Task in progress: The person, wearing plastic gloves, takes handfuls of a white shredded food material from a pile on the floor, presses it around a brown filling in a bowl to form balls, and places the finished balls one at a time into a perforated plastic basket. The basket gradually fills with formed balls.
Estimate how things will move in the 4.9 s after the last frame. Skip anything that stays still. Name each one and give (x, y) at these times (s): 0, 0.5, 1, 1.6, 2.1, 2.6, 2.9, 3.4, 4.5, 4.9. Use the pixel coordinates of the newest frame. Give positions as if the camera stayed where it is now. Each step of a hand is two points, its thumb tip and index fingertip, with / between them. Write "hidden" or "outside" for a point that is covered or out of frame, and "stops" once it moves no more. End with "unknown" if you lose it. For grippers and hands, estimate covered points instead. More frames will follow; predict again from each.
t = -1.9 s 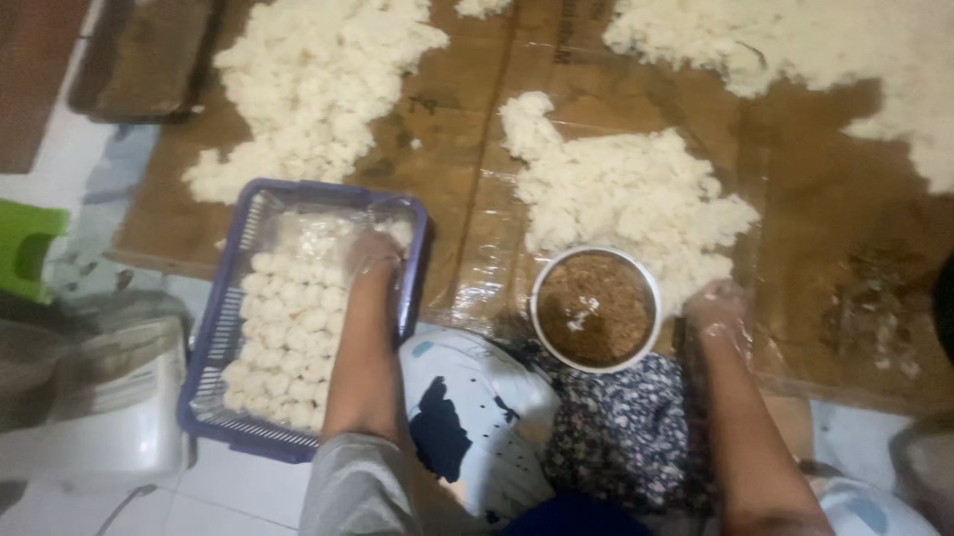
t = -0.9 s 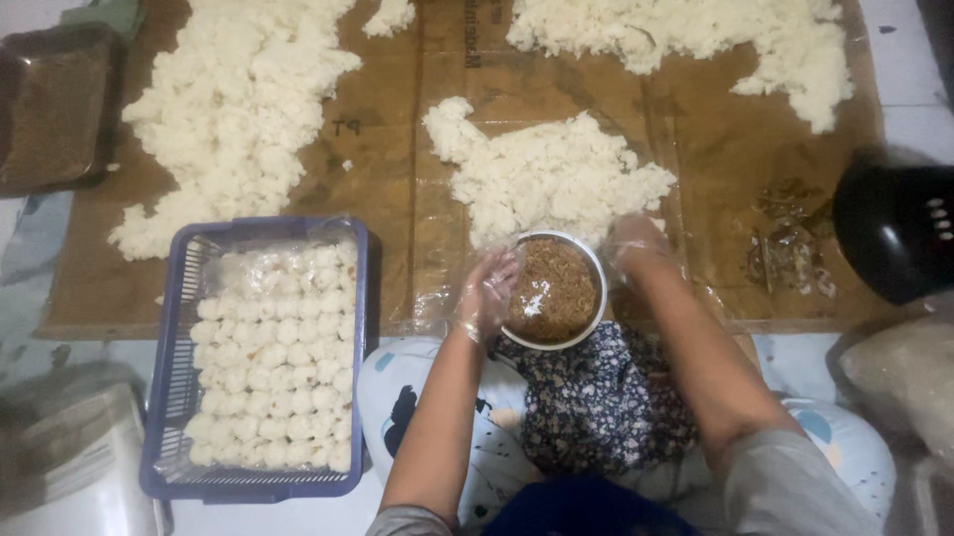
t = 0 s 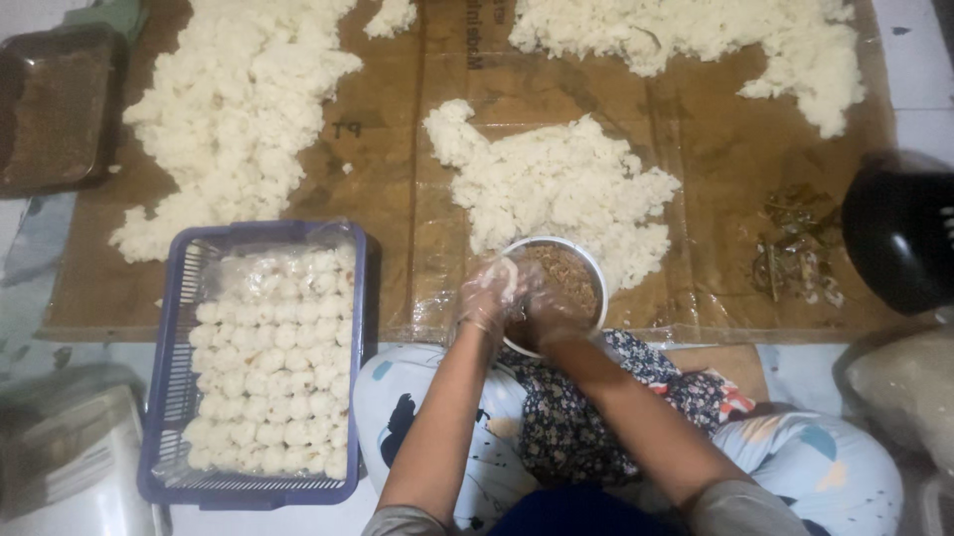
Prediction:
white rice ball: (504, 277) (509, 279) (513, 276) (511, 281) (518, 286) (535, 273) (523, 265) (539, 262) (306, 299) hidden
left hand: (506, 266)/(505, 258) (494, 262)/(512, 253) (506, 266)/(507, 250) (494, 262)/(516, 254) (495, 246)/(528, 251) (504, 247)/(533, 254) (504, 240)/(529, 246) (537, 235)/(555, 252) (334, 285)/(321, 294) (447, 261)/(430, 267)
right hand: (514, 316)/(520, 313) (524, 275)/(518, 285) (527, 281)/(527, 279) (519, 275)/(512, 279) (517, 276)/(506, 265) (540, 252)/(531, 239) (530, 280)/(517, 268) (576, 267)/(568, 250) (641, 271)/(645, 228) (628, 255)/(631, 242)

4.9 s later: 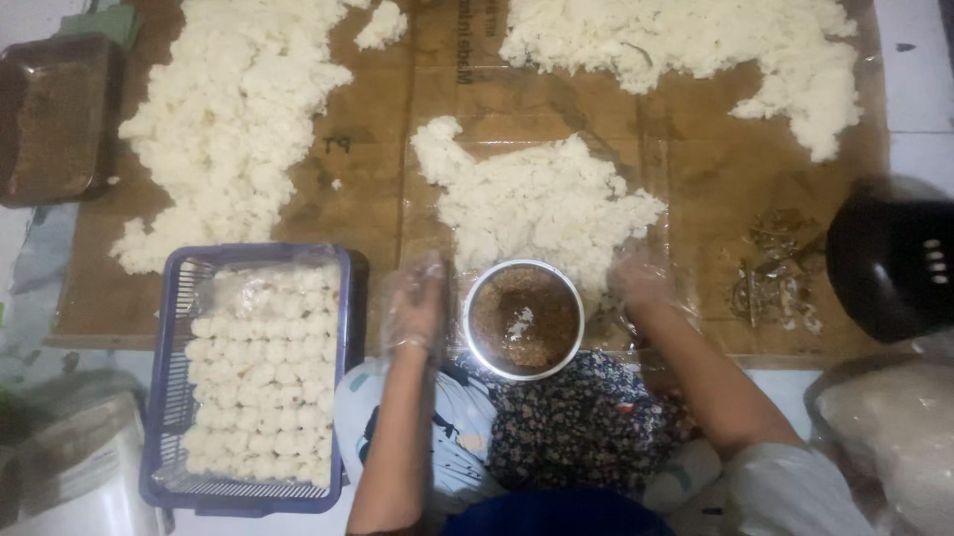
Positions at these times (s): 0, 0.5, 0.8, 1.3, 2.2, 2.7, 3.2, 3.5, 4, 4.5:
white rice ball: (626, 275) (636, 292) (506, 299) (491, 292) (505, 293) (507, 292) (522, 293) (506, 279) (348, 269) (290, 283)
left hand: (437, 272)/(422, 276) (473, 277)/(482, 273) (493, 277)/(529, 285) (493, 287)/(499, 279) (485, 274)/(505, 262) (491, 271)/(520, 273) (498, 262)/(521, 280) (493, 258)/(516, 268) (361, 262)/(368, 268) (301, 272)/(292, 277)
right hand: (621, 264)/(624, 250) (618, 286)/(622, 286) (506, 324)/(498, 314) (516, 322)/(519, 318) (511, 290)/(504, 283) (507, 304)/(495, 298) (524, 287)/(517, 283) (517, 300)/(508, 288) (584, 281)/(587, 283) (613, 293)/(621, 267)

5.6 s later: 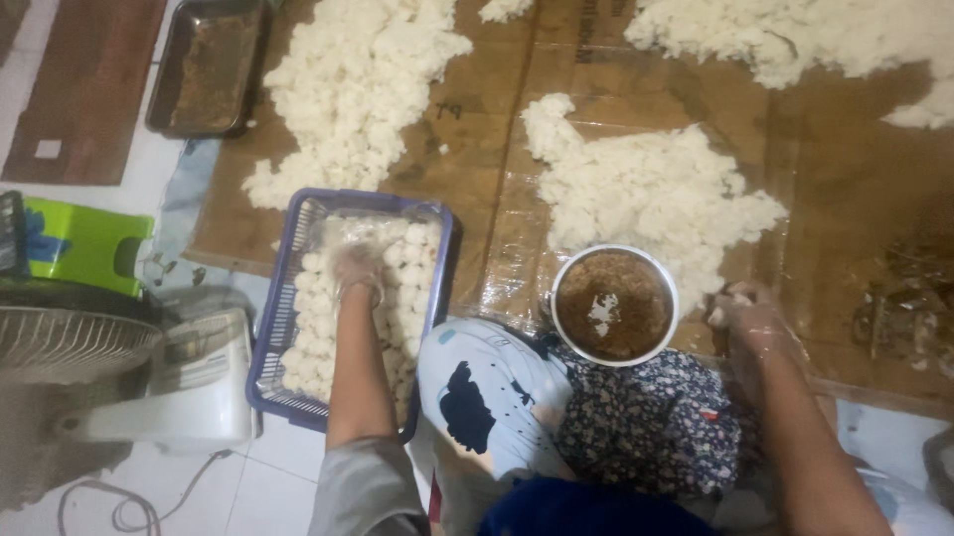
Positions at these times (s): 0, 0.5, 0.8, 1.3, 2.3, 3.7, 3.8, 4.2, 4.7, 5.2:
white rice ball: (355, 258) (383, 245) hidden hidden hidden hidden hidden hidden hidden hidden
white rice ball: (721, 311) (718, 305) (719, 288) (563, 281) (585, 281) (566, 281) (583, 282) (593, 276) (586, 283) (603, 279)
left hand: (378, 241)/(368, 240) (409, 239)/(397, 236) (497, 231)/(501, 227) (540, 245)/(571, 257) (588, 280)/(582, 267) (556, 261)/(572, 253) (568, 265)/(590, 261) (594, 273)/(593, 255) (559, 239)/(592, 252) (585, 259)/(605, 270)
right hand: (714, 302)/(716, 291) (708, 301)/(709, 289) (702, 269)/(701, 256) (592, 288)/(592, 282) (620, 291)/(612, 299) (605, 287)/(605, 294) (609, 285)/(602, 292) (614, 278)/(605, 281) (598, 280)/(586, 274) (629, 256)/(605, 270)

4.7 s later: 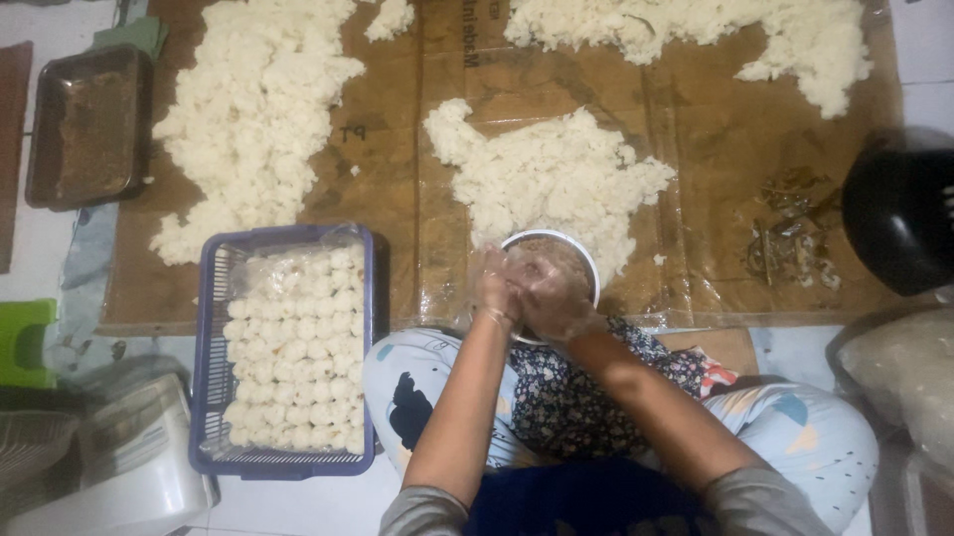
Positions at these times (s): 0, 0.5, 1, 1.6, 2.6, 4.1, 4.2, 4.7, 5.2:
white rice ball: (514, 274) (525, 267) (530, 264) (534, 273) (310, 291) hidden hidden hidden hidden
white rice ball: hidden hidden hidden hidden (655, 249) (631, 235) (618, 235) (601, 244) (516, 280)
left hand: (483, 238)/(517, 244) (506, 251)/(527, 258) (521, 242)/(532, 248) (524, 244)/(542, 264) (321, 275)/(316, 277) (477, 271)/(481, 264) (475, 275)/(477, 266) (502, 256)/(520, 253) (492, 261)/(516, 260)
right hand: (519, 269)/(510, 266) (541, 241)/(525, 259) (532, 280)/(521, 261) (543, 279)/(532, 271) (641, 252)/(649, 243) (616, 233)/(619, 222) (609, 238)/(609, 228) (583, 268)/(597, 268) (530, 268)/(524, 267)

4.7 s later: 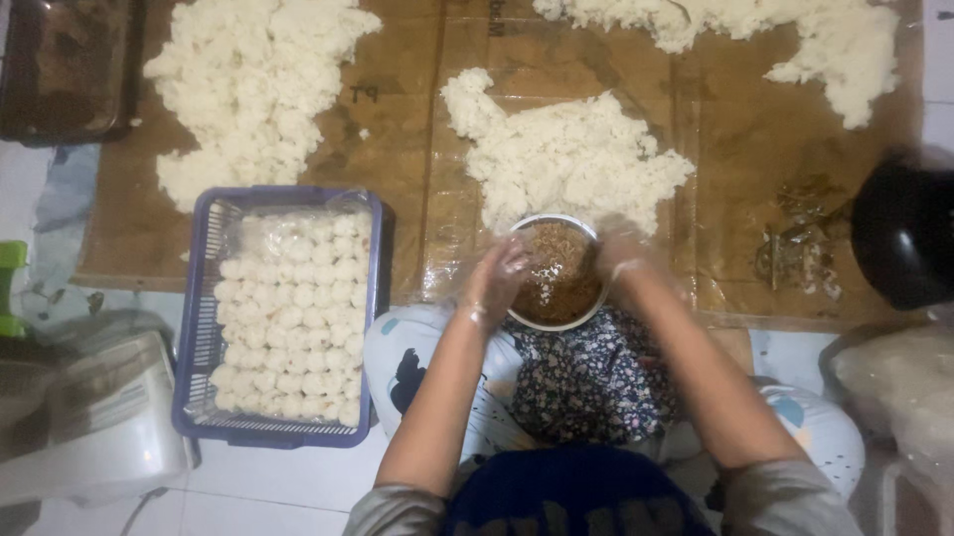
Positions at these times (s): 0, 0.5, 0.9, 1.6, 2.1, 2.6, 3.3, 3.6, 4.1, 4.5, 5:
white rice ball: (611, 234) (521, 263) (499, 261) (521, 253) (529, 254) (529, 245) (335, 262) (262, 246) (280, 239) hidden hidden
left hand: (509, 237)/(527, 236) (497, 241)/(520, 242) (503, 252)/(503, 247) (502, 235)/(518, 225) (504, 233)/(523, 237) (508, 228)/(529, 238) (333, 243)/(338, 241) (273, 235)/(271, 240) (310, 226)/(285, 228) (328, 223)/(323, 212) (483, 224)/(502, 221)
right hand: (591, 257)/(604, 257) (540, 252)/(533, 250) (514, 286)/(520, 289) (555, 236)/(541, 231) (530, 266)/(517, 259) (534, 256)/(522, 252) (578, 239)/(574, 238) (629, 205)/(625, 208) (633, 207)/(630, 208) (620, 225)/(618, 222) (626, 208)/(625, 204)

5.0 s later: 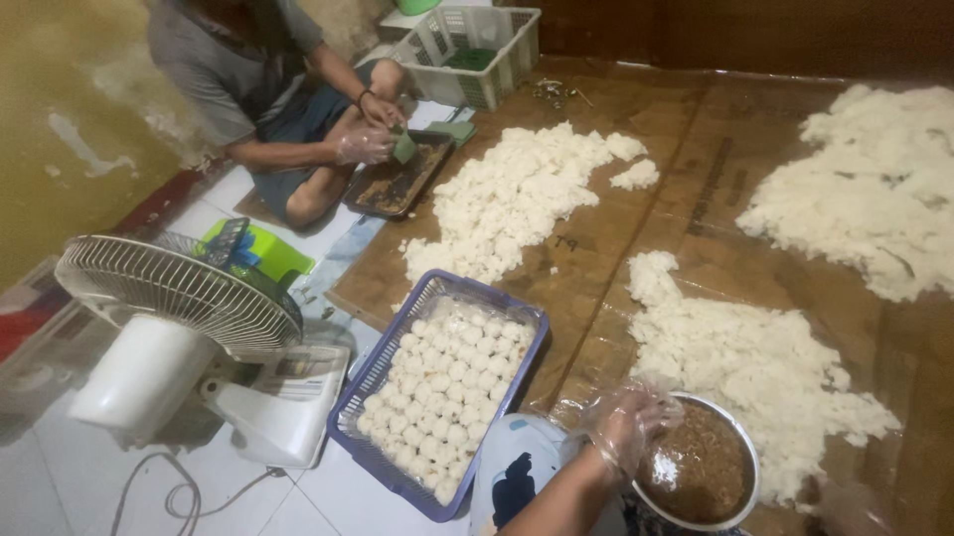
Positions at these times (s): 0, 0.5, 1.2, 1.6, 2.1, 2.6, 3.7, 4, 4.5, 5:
white rice ball: (813, 499) (802, 490) (683, 423) (672, 420) (666, 423) (708, 440) (701, 439) (701, 405) (710, 445) (711, 446)
left hand: (643, 391)/(663, 397) (659, 397)/(674, 404) (694, 404)/(702, 402) (683, 403)/(693, 402) (668, 397)/(683, 404) (707, 413)/(730, 430) (693, 399)/(717, 431) (686, 395)/(706, 427) (723, 417)/(723, 427) (695, 401)/(703, 428)
right hand: (815, 443)/(816, 440) (791, 441)/(794, 438) (697, 438)/(706, 431) (657, 444)/(659, 442) (689, 441)/(690, 450) (706, 443)/(701, 432) (700, 415)/(697, 422) (707, 418)/(714, 394) (700, 449)/(704, 446) (722, 453)/(710, 434)

